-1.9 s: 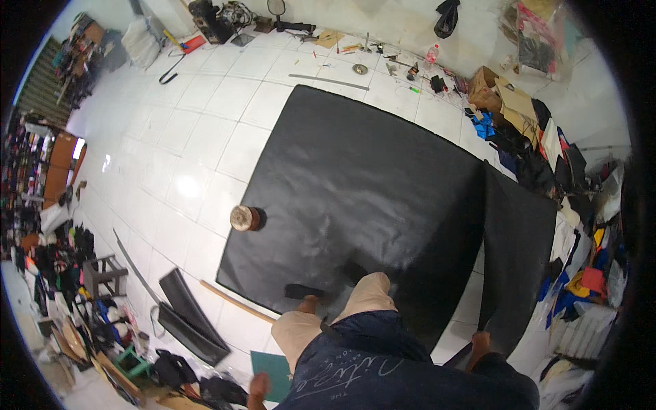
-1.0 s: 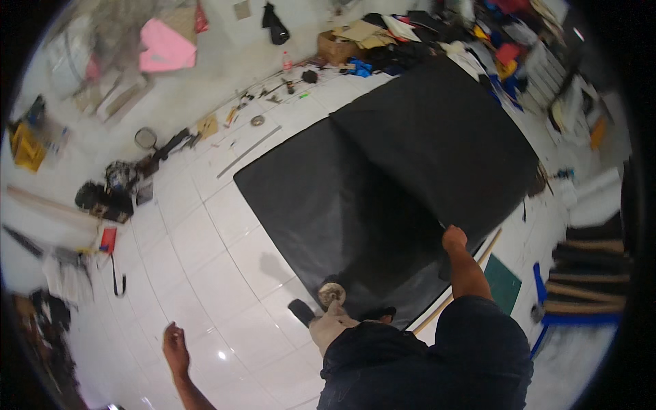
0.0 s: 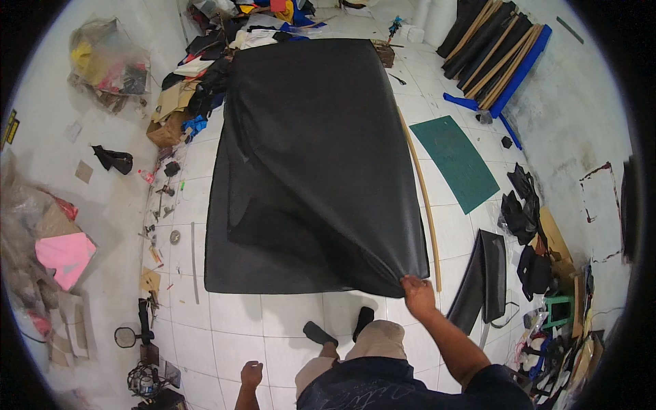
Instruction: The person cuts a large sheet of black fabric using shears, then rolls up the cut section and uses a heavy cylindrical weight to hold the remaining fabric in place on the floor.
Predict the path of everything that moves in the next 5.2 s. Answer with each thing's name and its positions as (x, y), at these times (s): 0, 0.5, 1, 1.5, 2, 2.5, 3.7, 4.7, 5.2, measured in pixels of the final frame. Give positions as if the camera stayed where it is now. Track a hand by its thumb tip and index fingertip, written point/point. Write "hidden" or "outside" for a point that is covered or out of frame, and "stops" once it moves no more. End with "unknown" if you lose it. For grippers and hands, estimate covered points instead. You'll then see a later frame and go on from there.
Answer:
large black fabric sheet: (313, 164) (337, 211) (343, 215) (325, 212) (323, 212) (334, 224) (362, 234) (359, 236) (337, 251)
rusty red cylindrical weight: (357, 272) (357, 272) (357, 272) (357, 272) (355, 274) (347, 295) (348, 309) stops
left hand: (263, 364)/(258, 363) (307, 296)/(303, 283) (314, 259)/(314, 254) (289, 277)/(290, 269) (276, 281)/(266, 273) (266, 275)/(268, 276) (270, 289)/(269, 288) (270, 296)/(270, 292) (277, 290)/(275, 293)
right hand: (410, 289)/(404, 281) (406, 291)/(404, 280) (403, 265)/(404, 252) (417, 262)/(418, 258) (356, 275)/(361, 268) (345, 298)/(349, 292) (429, 271)/(433, 276) (431, 274)/(433, 276) (367, 286)/(368, 278)

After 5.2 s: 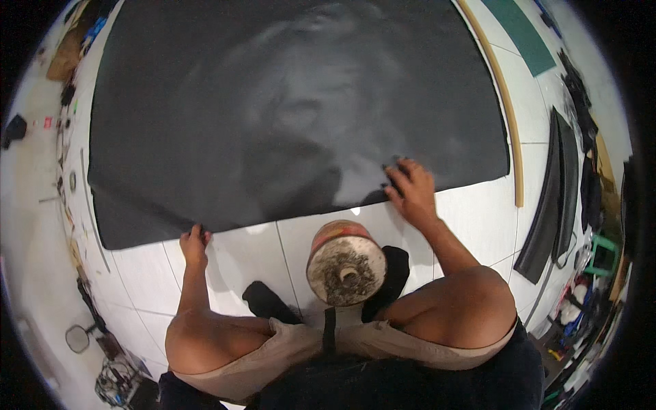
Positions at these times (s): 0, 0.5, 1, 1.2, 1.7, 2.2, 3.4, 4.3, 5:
large black fabric sheet: (297, 97) (262, 106) (195, 106) (175, 113) (187, 104) (238, 104) (255, 23) stops
rusty red cylindrical weight: (345, 264) (345, 264) (345, 264) (345, 264) (345, 264) (345, 264) (353, 266) (359, 169) (366, 148)
left hand: (197, 223)/(197, 229) (207, 223)/(206, 228) (141, 222)/(138, 221) (109, 230)/(94, 239) (144, 229)/(141, 246) (235, 235)/(228, 219) (228, 231)/(228, 205) (232, 243)/(231, 219) (507, 328)/(481, 256)
right hand: (390, 190)/(392, 170) (388, 201)/(385, 178) (399, 200)/(395, 177) (399, 198)/(395, 177) (406, 201)/(402, 178) (390, 198)/(385, 175) (345, 281)/(347, 264) (356, 185)/(378, 180) outside/(460, 386)

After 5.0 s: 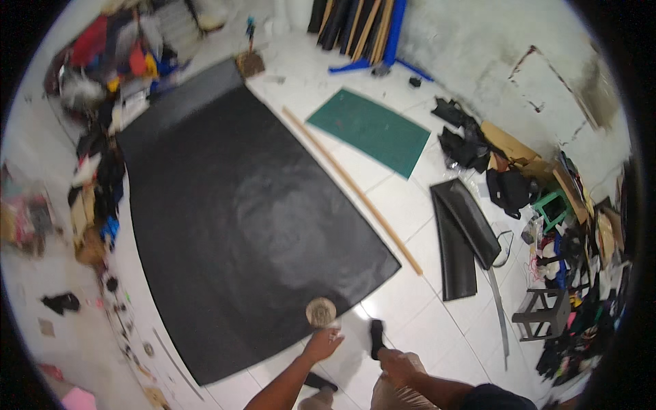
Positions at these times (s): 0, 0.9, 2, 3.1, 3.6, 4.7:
left hand: (341, 340)/(338, 331) (370, 289)/(361, 296) (372, 160)/(370, 169) (341, 33)/(342, 37) (301, 82)/(300, 89) (319, 155)/(332, 162)
right hand: (379, 377)/(381, 367) (484, 252)/(484, 257) (428, 74)/(430, 76) (311, 25)/(313, 27) (271, 117)/(265, 122) (286, 113)/(282, 118)

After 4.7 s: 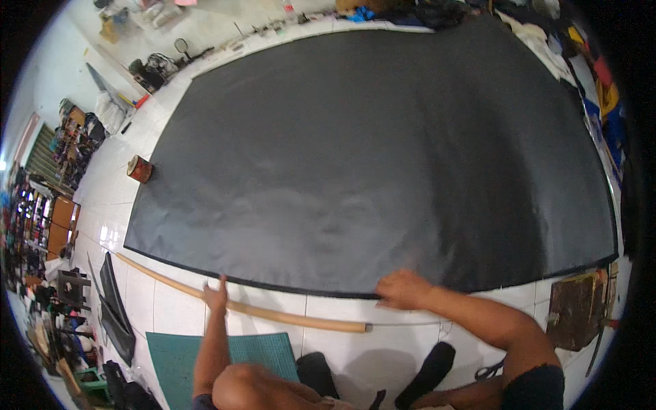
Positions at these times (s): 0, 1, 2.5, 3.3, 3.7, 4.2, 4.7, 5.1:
large black fabric sheet: (364, 164) (364, 164) (364, 164) (364, 164) (364, 164) (406, 183) (407, 203) (409, 200)
long cardboard tube: (231, 304) (307, 206) (258, 304) (229, 319) stops
black-handled shears: (490, 370) (490, 370) (490, 370) (490, 370) (506, 353) (499, 339) (450, 326) (441, 326)
left hand: (221, 277)/(203, 283) (271, 257)/(249, 249) (275, 303)/(263, 304) (285, 269)/(286, 248) (417, 301)/(424, 275) (424, 298)/(424, 295) (427, 294)/(429, 288) (431, 295)/(432, 284)
right hand: (381, 310)/(380, 293) (416, 256)/(417, 238) (356, 331)/(348, 309) (511, 323)/(520, 316) (491, 359)/(495, 362) (480, 360)/(485, 355) (447, 351)/(441, 356) (434, 339)/(434, 349)

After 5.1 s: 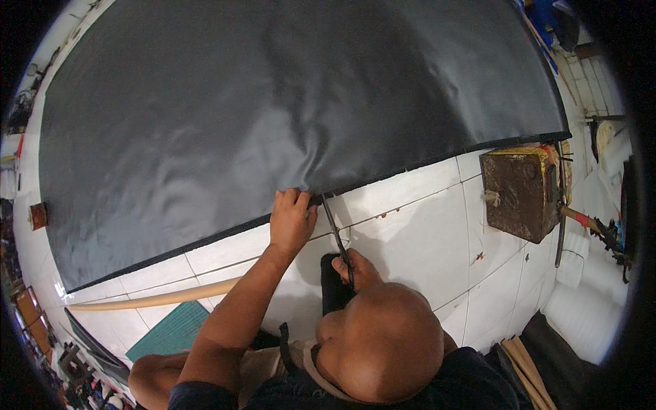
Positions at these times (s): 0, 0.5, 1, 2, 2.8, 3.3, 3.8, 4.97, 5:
large black fabric sheet: (277, 97) (281, 95) (284, 93) (273, 59) (275, 68) (270, 61) (263, 57) (261, 24) (261, 23)
black-handled shears: (338, 241) (332, 230) (324, 209) (300, 146) (281, 77) (268, 57) (257, 24) (254, 12) (254, 12)
left hand: (312, 208)/(309, 195) (307, 214)/(309, 196) (311, 227)/(310, 199) (309, 234)/(306, 203) (319, 240)/(311, 204) (330, 238)/(326, 202) (326, 234)/(328, 203) (276, 69)/(244, 52) (276, 71)/(244, 53)
right hand: (334, 260)/(342, 267) (328, 255)/(337, 264) (318, 230)/(330, 238) (291, 165)/(308, 184) (268, 93)/(284, 114) (259, 72)/(276, 92) (246, 34)/(260, 51) (251, 28)/(263, 43) (250, 30)/(264, 44)

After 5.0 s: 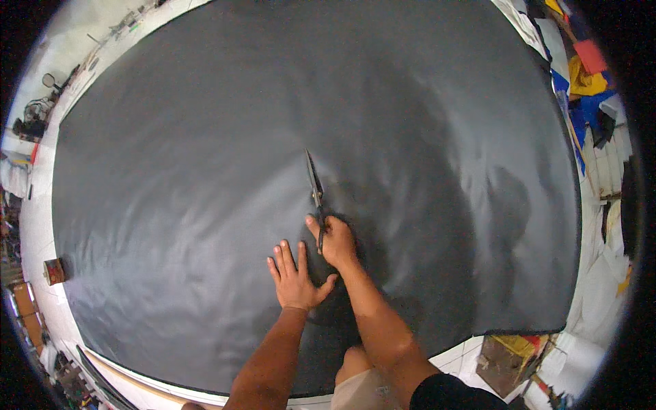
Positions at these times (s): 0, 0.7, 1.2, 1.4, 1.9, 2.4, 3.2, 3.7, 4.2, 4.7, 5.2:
large black fabric sheet: (318, 184) (309, 169) (302, 156) (299, 132) (300, 131) (292, 121) (293, 121) (293, 122) (288, 127) (297, 148) (297, 148)
black-handled shears: (317, 197) (302, 126) (292, 80) (287, 83) (296, 87) (286, 62) (280, 19) (274, 7) outside (294, 13) (402, 241)
left hand: (334, 277)/(300, 245) (335, 287)/(301, 255) (336, 289)/(305, 260) (312, 247)/(288, 229) (271, 93)/(251, 80) (268, 99)/(249, 84) unknown
right hand: (310, 217)/(322, 234) (291, 140)/(300, 158) (281, 91)/(293, 112) (280, 91)/(291, 111) (285, 98)/(294, 118) (276, 67)/(283, 88) (271, 23)/(279, 41) (265, 10)/(274, 22) outside/(269, 6) (287, 24)/(293, 35) (387, 240)/(414, 234)

